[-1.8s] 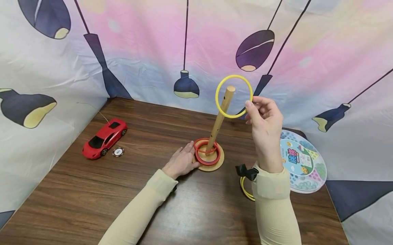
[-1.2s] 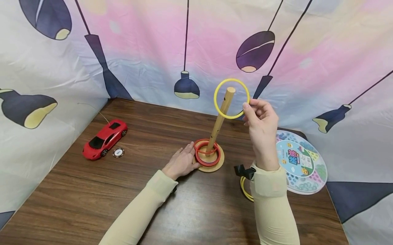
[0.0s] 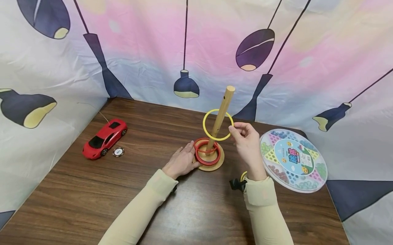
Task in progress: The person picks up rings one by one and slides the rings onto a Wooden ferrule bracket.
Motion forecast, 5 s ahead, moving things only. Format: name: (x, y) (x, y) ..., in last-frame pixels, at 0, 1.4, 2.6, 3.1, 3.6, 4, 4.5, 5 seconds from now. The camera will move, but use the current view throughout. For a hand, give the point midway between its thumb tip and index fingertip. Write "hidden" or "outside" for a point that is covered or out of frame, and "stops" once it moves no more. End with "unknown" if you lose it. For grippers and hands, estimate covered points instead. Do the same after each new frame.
yellow plastic ring: (218, 125) (211, 151) (210, 155) stops
right hand: (227, 126) (219, 150) (217, 155) (217, 155) (218, 156) (217, 156) (218, 156) (226, 157)

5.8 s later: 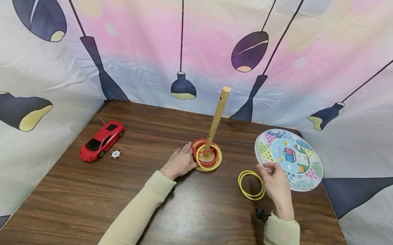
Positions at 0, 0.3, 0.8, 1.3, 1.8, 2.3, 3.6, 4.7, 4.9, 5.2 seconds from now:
right hand: (257, 167) (263, 173) (264, 180) (263, 182) (262, 183) (259, 184) stops

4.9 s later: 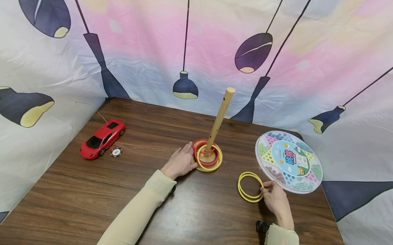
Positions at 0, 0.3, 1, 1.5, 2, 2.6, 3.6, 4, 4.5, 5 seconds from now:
yellow plastic ring: (250, 189) (250, 187) (253, 181) (253, 176) (254, 172) (260, 156) (249, 123) (246, 114) (236, 98) (237, 87)
right hand: (259, 189) (259, 187) (261, 181) (261, 176) (262, 172) (269, 158) (260, 123) (255, 115) (246, 102) (245, 97)

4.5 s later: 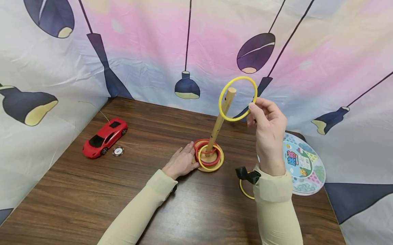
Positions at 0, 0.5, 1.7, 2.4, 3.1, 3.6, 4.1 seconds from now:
yellow plastic ring: (238, 99) (239, 88) (226, 98) (220, 119) (217, 134) (216, 140) (214, 145)
right hand: (247, 102) (246, 97) (234, 108) (227, 125) (224, 138) (223, 143) (220, 148)

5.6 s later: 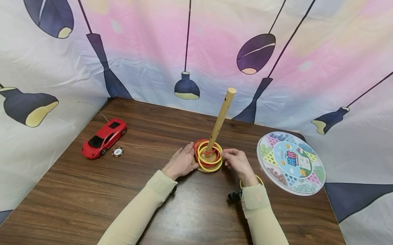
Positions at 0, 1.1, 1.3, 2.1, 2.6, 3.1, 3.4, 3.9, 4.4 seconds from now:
right hand: (217, 153) (223, 154) (228, 155) (264, 173) (268, 184) (265, 187) (263, 189) (260, 190) (256, 186)

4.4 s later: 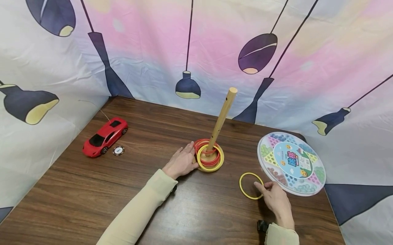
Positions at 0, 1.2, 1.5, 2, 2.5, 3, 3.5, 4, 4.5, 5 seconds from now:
yellow plastic ring: (252, 186) (250, 187) (249, 185) (250, 177) (258, 159) (263, 132) (256, 107) (243, 102) (232, 102) (223, 114)
right hand: (256, 186) (258, 190) (258, 187) (259, 180) (267, 162) (272, 134) (266, 111) (254, 104) (243, 104) (233, 115)

